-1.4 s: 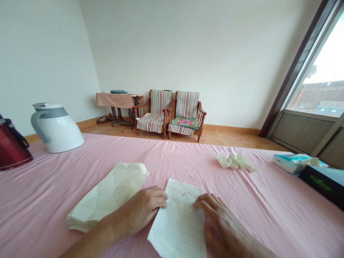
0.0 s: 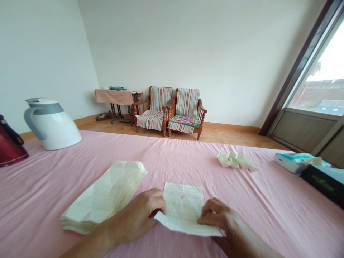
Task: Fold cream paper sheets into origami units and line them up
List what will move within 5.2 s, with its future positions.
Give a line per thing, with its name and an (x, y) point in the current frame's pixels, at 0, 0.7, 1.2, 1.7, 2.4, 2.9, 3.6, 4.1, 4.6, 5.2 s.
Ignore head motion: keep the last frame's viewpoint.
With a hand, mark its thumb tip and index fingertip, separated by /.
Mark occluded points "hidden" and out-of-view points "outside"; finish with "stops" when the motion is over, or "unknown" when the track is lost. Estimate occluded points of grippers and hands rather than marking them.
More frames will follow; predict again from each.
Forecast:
cream grid paper sheet: (185, 210) (185, 202) (184, 202) (186, 203) (184, 201) (184, 203) (186, 201) (184, 209) (186, 216) (186, 204)
left hand: (164, 214)/(163, 224) (163, 208)/(159, 209) (164, 208)/(172, 205) (174, 215)/(179, 217) (168, 210)/(173, 215) (171, 218)/(171, 223) (170, 214)/(172, 220) (174, 225)/(171, 233) (169, 220)/(170, 230) (167, 212)/(175, 199)
right hand: (204, 226)/(203, 242) (203, 208)/(211, 222) (203, 209)/(209, 221) (207, 206)/(212, 219) (181, 245)/(173, 221) (201, 223)/(196, 229) (207, 215)/(194, 213) (192, 232)/(183, 236) (204, 231)/(195, 234) (196, 210)/(200, 221)

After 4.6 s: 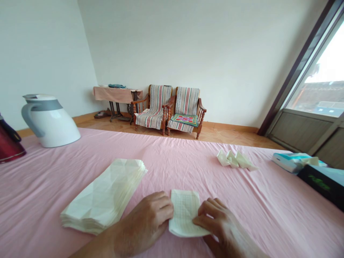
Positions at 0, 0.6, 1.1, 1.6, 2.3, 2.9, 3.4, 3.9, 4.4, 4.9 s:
cream grid paper sheet: (186, 214) (187, 202) (185, 203) (186, 203) (185, 199) (185, 204) (185, 201) (183, 200) stops
left hand: (170, 218)/(171, 227) (167, 210)/(175, 197) (170, 212)/(177, 215) (170, 213)/(176, 218) (167, 218)/(178, 220) (165, 224)/(165, 232) (166, 208)/(166, 214) (167, 205)/(169, 202) (167, 212)/(171, 204) (173, 217)/(182, 221)
right hand: (204, 228)/(195, 231) (196, 207)/(200, 219) (197, 205)/(203, 216) (198, 205)/(204, 216) (182, 233)/(177, 212) (191, 229)/(192, 217) (199, 213)/(202, 220) (200, 211)/(199, 210) (204, 207)/(203, 214) (211, 207)/(203, 195)

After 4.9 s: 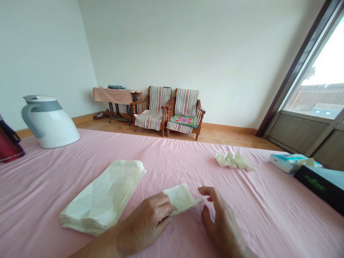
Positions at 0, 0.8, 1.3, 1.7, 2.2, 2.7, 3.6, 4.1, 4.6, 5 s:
cream grid paper sheet: (180, 199) (191, 213) (192, 215) (191, 213) (191, 213) (191, 212) (191, 212) (191, 212) (193, 212) (194, 212)
left hand: (171, 217)/(180, 221) (181, 230)/(185, 231) (188, 245)/(192, 246) (188, 248)/(195, 247) (188, 247)/(194, 251) (188, 249)/(196, 250) (188, 253)/(198, 249) (189, 249)/(199, 250) (183, 242)/(191, 236) (188, 235)/(192, 238)
right hand: (208, 207)/(201, 195) (211, 218)/(204, 225) (210, 225)/(208, 235) (205, 214)/(207, 219) (207, 214)/(210, 218) (207, 213)/(210, 219) (208, 214)/(209, 219) (212, 213)/(202, 211) (216, 240)/(198, 231) (209, 242)/(194, 233)

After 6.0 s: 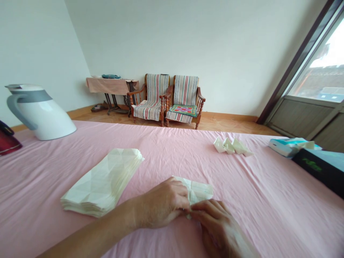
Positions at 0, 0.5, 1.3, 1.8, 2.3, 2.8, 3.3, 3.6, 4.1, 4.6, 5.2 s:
cream grid paper sheet: (193, 193) (189, 195) (186, 194) (184, 191) (182, 191) (183, 192) (187, 193) stops
left hand: (190, 212)/(189, 220) (182, 217)/(187, 225) (179, 217)/(187, 226) (180, 218)/(185, 225) (181, 218)/(188, 223) (182, 219)/(187, 225) (182, 220)/(186, 226) (184, 221)/(187, 226) (183, 224)/(186, 227) (183, 223)/(187, 226) (183, 223)/(189, 225)
right hand: (204, 223)/(186, 218) (205, 214)/(192, 191) (197, 210)/(190, 217) (196, 210)/(189, 213) (193, 209)/(187, 213) (193, 210)/(189, 203) (199, 192)/(196, 190) (206, 208)/(195, 208) (204, 227)/(186, 217) (213, 226)/(197, 214) (207, 226)/(187, 209)

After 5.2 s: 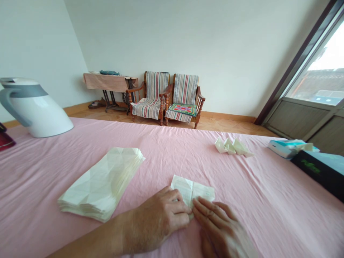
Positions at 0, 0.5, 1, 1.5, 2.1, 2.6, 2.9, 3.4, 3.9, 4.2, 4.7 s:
left hand: (186, 225)/(192, 228) (182, 217)/(187, 223) (183, 214)/(177, 219) (190, 222)/(189, 227) (190, 222)/(191, 227) (190, 224)/(189, 222) (188, 221)/(188, 221) (189, 220)/(187, 219) (187, 219)/(187, 216) (187, 219)/(186, 217) (186, 221)/(187, 205)
right hand: (210, 228)/(190, 211) (208, 231)/(187, 216) (208, 228)/(188, 219) (205, 229)/(189, 228) (205, 231)/(187, 225) (201, 236)/(193, 231) (206, 235)/(190, 229) (215, 236)/(192, 228) (207, 234)/(190, 227) (206, 233)/(188, 223) (199, 238)/(189, 220)

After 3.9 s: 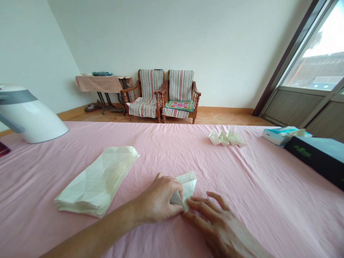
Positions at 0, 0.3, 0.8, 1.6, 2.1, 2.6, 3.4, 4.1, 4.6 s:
left hand: (181, 209)/(180, 207) (181, 209)/(179, 207) (180, 211)/(180, 196) (172, 193)/(167, 195) (171, 194)/(167, 195) (177, 196)/(175, 204) (174, 196)/(177, 198) (176, 203)/(185, 205) (175, 207)/(183, 208)
right hand: (199, 221)/(182, 216) (197, 220)/(180, 212) (191, 225)/(180, 210) (195, 219)/(187, 217) (194, 217)/(184, 216) (191, 220)/(183, 215) (197, 214)/(184, 217) (188, 185)/(184, 189) (187, 185)/(184, 189)

